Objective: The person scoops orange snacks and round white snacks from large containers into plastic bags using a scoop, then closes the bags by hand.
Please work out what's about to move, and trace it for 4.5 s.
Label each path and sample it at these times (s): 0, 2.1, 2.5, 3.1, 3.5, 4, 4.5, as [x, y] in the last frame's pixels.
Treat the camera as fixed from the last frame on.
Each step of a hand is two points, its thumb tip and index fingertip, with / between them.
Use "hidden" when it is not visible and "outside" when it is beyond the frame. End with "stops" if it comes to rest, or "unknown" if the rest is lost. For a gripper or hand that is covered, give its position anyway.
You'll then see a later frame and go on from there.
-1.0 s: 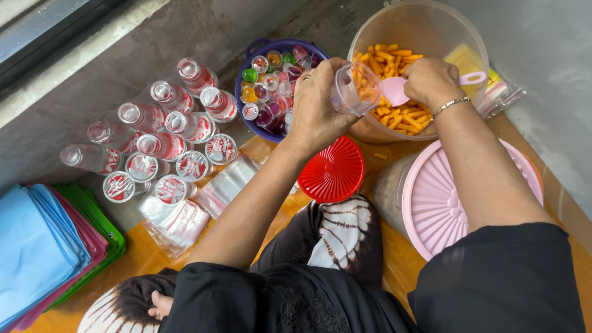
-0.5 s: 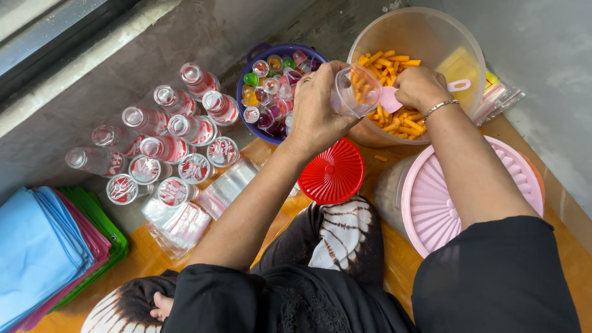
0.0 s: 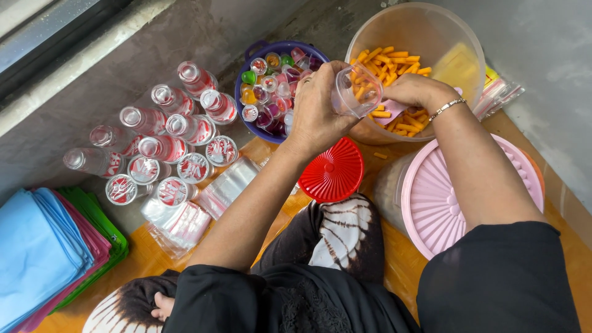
pink plastic scoop: [407, 105] hidden [505, 34] [419, 70] [414, 92] [401, 104] [414, 100]
clear zip bag for orange snacks: [357, 92] [420, 54] [419, 49] [369, 51] [368, 56] [368, 62] [371, 62]
left hand: [372, 107]/[347, 72] [435, 71]/[405, 47] [443, 67]/[417, 28] [401, 63]/[357, 26] [397, 73]/[358, 33] [396, 77]/[360, 40] [394, 78]/[360, 42]

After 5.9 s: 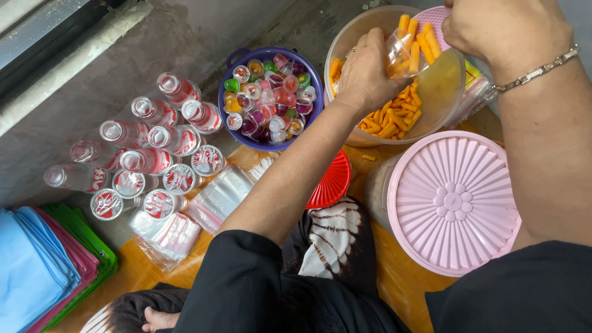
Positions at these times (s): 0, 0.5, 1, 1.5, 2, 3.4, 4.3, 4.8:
pink plastic scoop: [446, 24] [452, 21] [461, 16] [469, 19] [475, 27] [488, 34] [424, 79] [400, 95]
clear zip bag for orange snacks: [405, 54] [414, 45] [408, 41] [406, 56] [397, 63] [399, 65] [347, 70] [331, 75]
left hand: [413, 77]/[388, 46] [414, 64]/[393, 22] [426, 56]/[389, 13] [410, 80]/[408, 24] [399, 95]/[410, 58] [383, 121]/[380, 82] [349, 77]/[353, 59] [332, 76]/[340, 53]

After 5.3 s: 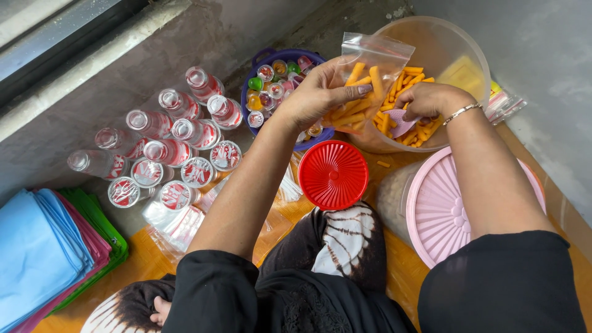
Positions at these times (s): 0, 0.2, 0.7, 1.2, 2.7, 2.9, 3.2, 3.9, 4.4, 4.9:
pink plastic scoop: [409, 118] [417, 100] [480, 43] [477, 63] [483, 14] [507, 17] [484, 37] [479, 48] [477, 52] [468, 57]
clear zip bag for orange snacks: [364, 88] [357, 81] [368, 95] [402, 105] [410, 80] [409, 80] [409, 83] [409, 84] [411, 93] [406, 97]
left hand: [365, 90]/[375, 65] [358, 88]/[365, 63] [375, 97]/[384, 74] [415, 101]/[426, 89] [421, 80]/[425, 59] [418, 64]/[428, 59] [410, 55]/[426, 49] [414, 69]/[421, 74] [415, 80]/[400, 83] [420, 115]/[427, 91]
right hand: [408, 117]/[396, 113] [416, 98]/[405, 95] [480, 45]/[474, 32] [479, 62]/[467, 55] [497, 11]/[498, 15] [462, 41]/[504, 14] [449, 49]/[455, 43] [439, 62]/[452, 53] [433, 61]/[451, 54] [437, 64]/[451, 63]

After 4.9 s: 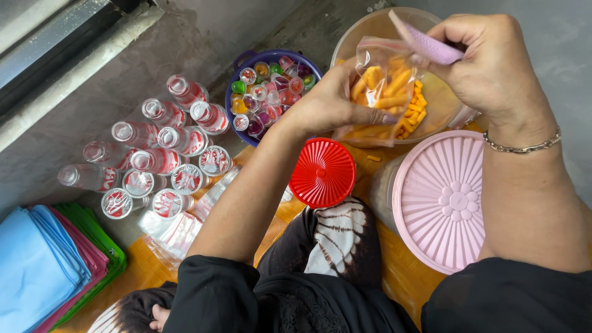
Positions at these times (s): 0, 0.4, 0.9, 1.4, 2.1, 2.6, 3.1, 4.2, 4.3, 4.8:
pink plastic scoop: [438, 48] [420, 66] [589, 119] [538, 170] [558, 210] [529, 148] [486, 60] [401, 89] [394, 90] [386, 111]
clear zip bag for orange snacks: [379, 93] [370, 102] [340, 104] [356, 131] [343, 143] [335, 147] [318, 143] [321, 172] [313, 178] [278, 220]
orange ribbed lid: hidden hidden [531, 171] [514, 160] [524, 177] [473, 128] [408, 68] [403, 60] stops
left hand: [392, 110]/[398, 85] [390, 89]/[394, 76] [350, 92]/[356, 79] [364, 116]/[365, 112] [354, 137]/[354, 121] [343, 140]/[345, 124] [328, 129]/[332, 118] [334, 155]/[339, 140] [324, 161]/[334, 148] [272, 228]/[287, 206]
right hand: [408, 58]/[422, 55] [399, 71]/[401, 68] [565, 126]/[569, 132] [517, 176]/[532, 184] [536, 201]/[564, 211] unknown

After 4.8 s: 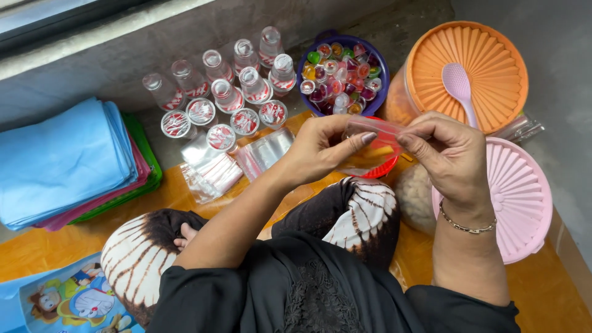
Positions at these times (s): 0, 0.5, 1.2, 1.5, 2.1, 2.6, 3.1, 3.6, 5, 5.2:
clear zip bag for orange snacks: [368, 143] [298, 180] [249, 206] [243, 206] [254, 206] [255, 213] [254, 208] [261, 191] [253, 200] [254, 197]
left hand: [373, 140]/[384, 130] [283, 182]/[289, 181] [240, 209]/[245, 206] [225, 208]/[228, 209] [237, 202]/[238, 200] [241, 213]/[236, 215] [220, 211]/[222, 211] [262, 210]/[259, 186] [244, 186]/[243, 187] [250, 187]/[244, 179]
right hand: [399, 136]/[401, 137] [305, 176]/[309, 177] [246, 206]/[254, 209] [246, 201]/[254, 205] [268, 188]/[277, 193] [251, 214]/[259, 212] [271, 202]/[291, 203] [278, 156]/[275, 164] [257, 203]/[260, 202] [258, 207]/[260, 200]

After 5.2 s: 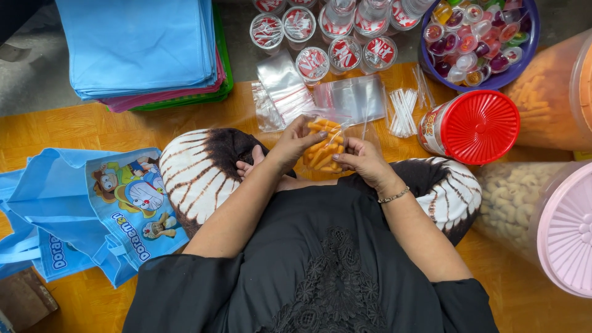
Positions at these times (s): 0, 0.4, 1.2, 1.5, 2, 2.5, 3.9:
clear zip bag for orange snacks: [325, 143] [309, 141] [300, 118] [304, 117] [311, 119] stops
empty clear zip bag: [350, 101] [350, 101] [353, 93] [352, 96] [355, 96] [402, 142] [513, 148]
left hand: [328, 132]/[320, 121] [307, 120]/[302, 117] [287, 102]/[277, 98] [299, 102]/[284, 95] [312, 108]/[297, 91] [397, 119]/[389, 122] [468, 160]/[452, 159]
right hand: [329, 156]/[332, 149] [365, 128]/[364, 119] [329, 113]/[340, 110] [339, 109]/[343, 114] [359, 103]/[357, 104] [385, 122]/[386, 141] [457, 161]/[455, 165]

